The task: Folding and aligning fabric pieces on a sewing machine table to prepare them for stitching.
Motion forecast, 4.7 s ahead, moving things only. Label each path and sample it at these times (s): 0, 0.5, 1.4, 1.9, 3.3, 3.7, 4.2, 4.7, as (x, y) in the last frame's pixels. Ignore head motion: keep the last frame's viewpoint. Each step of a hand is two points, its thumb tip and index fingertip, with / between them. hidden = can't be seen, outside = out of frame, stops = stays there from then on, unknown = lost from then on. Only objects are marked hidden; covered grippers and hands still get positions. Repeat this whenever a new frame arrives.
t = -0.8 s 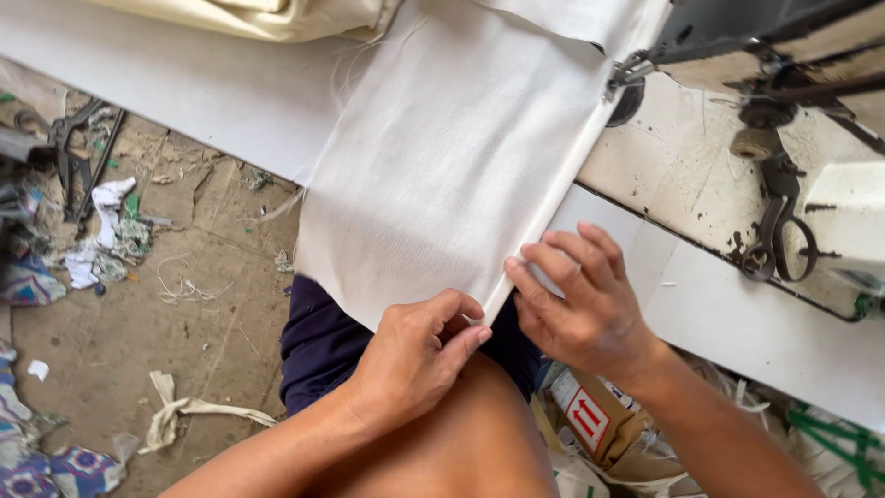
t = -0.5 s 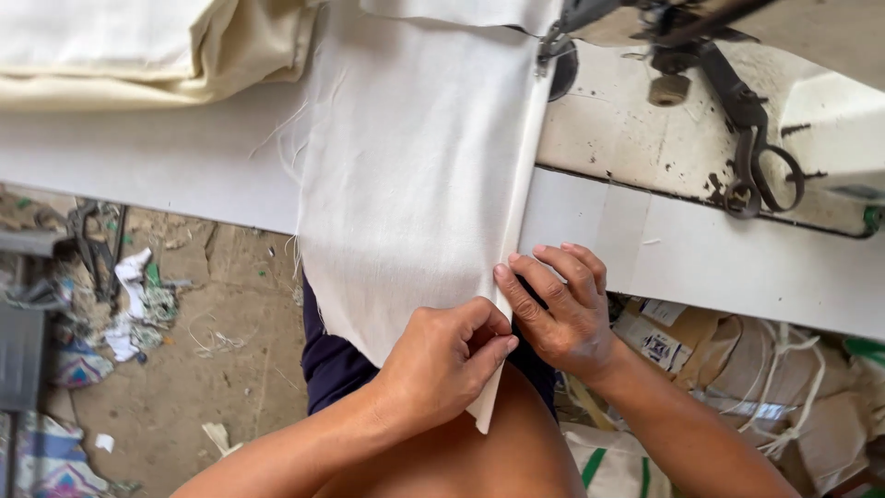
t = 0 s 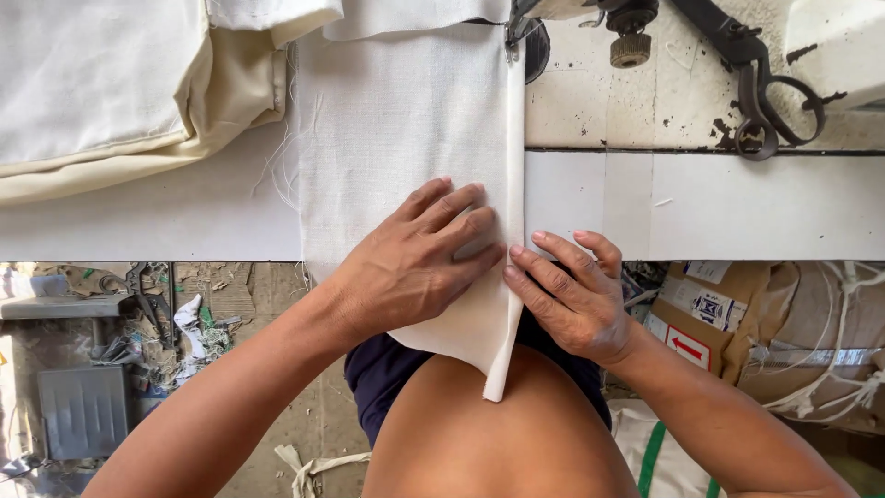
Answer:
white fabric piece with folded hem: (411, 187) (423, 175) (422, 80) (399, 81) (397, 85) (406, 79) (414, 67) (417, 61)
left hand: (478, 249)/(492, 247) (459, 263)/(512, 249) (455, 116)/(506, 97) (496, 151)/(463, 143) (469, 218)/(481, 187) (484, 254)/(500, 203) (481, 263)/(502, 200) (475, 264)/(502, 204)
right hand: (527, 275)/(509, 268) (528, 288)/(516, 270) (506, 122)/(507, 113) (517, 81)/(495, 73) (503, 190)/(496, 167) (502, 283)/(508, 200) (497, 275)/(506, 203) (492, 289)/(510, 202)

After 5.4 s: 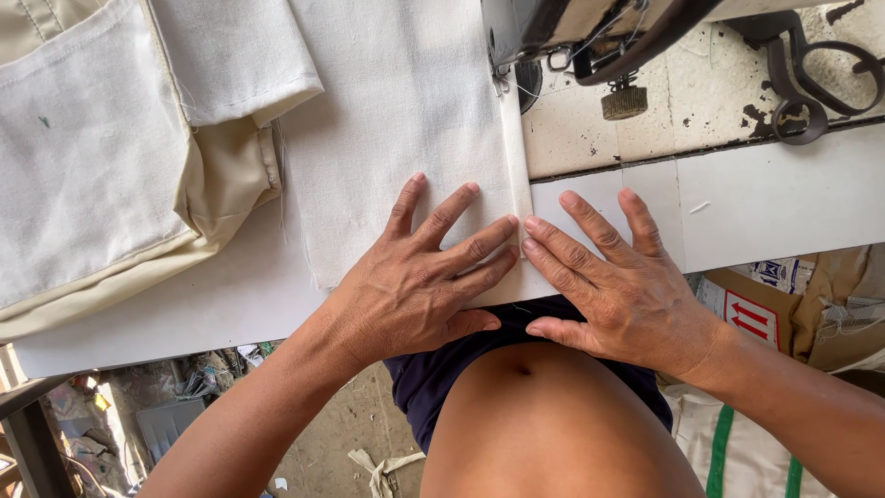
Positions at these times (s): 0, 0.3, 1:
white fabric piece with folded hem: (404, 127) (405, 128) (400, 60)
left hand: (502, 320)/(515, 251) (506, 328)/(518, 245) (486, 209)/(502, 125)
right hand: (521, 327)/(524, 244) (517, 323)/(520, 246) (499, 224)/(505, 125)

